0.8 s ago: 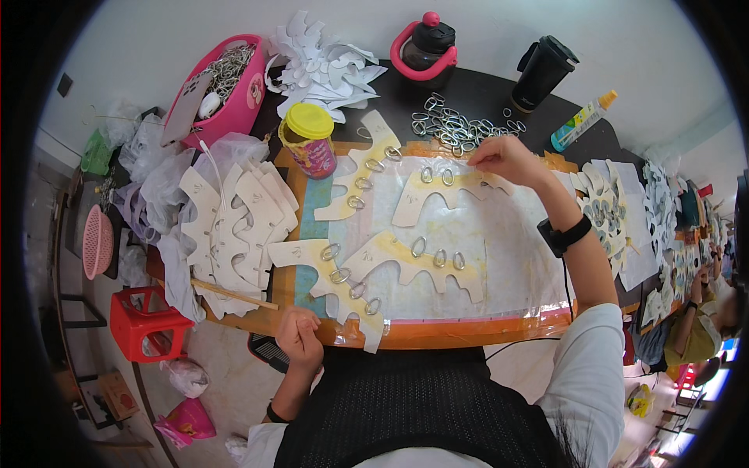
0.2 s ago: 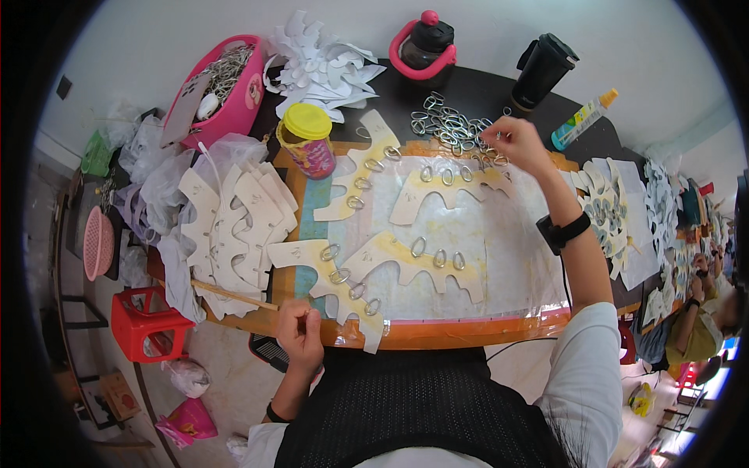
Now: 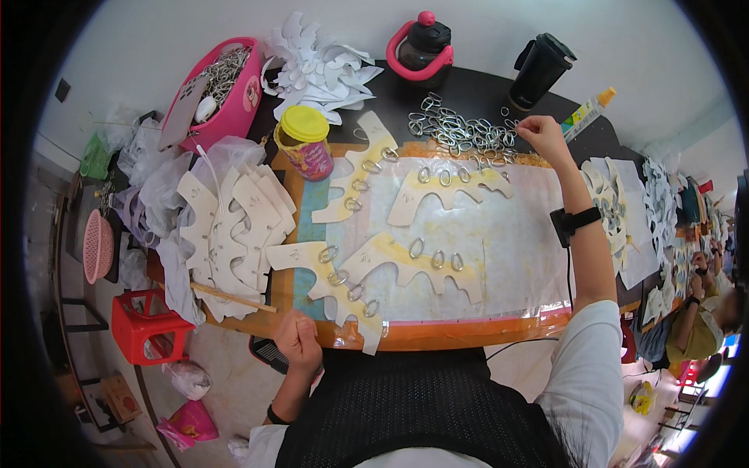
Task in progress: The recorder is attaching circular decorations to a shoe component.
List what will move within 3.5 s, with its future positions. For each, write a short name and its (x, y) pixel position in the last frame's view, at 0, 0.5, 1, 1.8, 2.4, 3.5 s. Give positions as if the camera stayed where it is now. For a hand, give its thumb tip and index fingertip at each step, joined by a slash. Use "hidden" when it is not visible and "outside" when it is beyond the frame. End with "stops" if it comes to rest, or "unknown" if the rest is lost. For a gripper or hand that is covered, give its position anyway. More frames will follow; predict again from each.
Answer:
silver oval metal ring: hidden (506, 143) (514, 138) (478, 169) stops
silver oval metal ring: hidden hidden hidden hidden (470, 141) (396, 239)
left hand: (307, 315)/(314, 326) (315, 309)/(316, 297) (309, 317)/(312, 327) (314, 319)/(312, 339) (313, 311)/(319, 302) (312, 308)/(313, 297)
right hand: (520, 128)/(520, 124) (510, 141)/(517, 134) (521, 131)/(518, 131) (481, 169)/(477, 166) (479, 143)/(477, 138) (409, 231)/(398, 230)

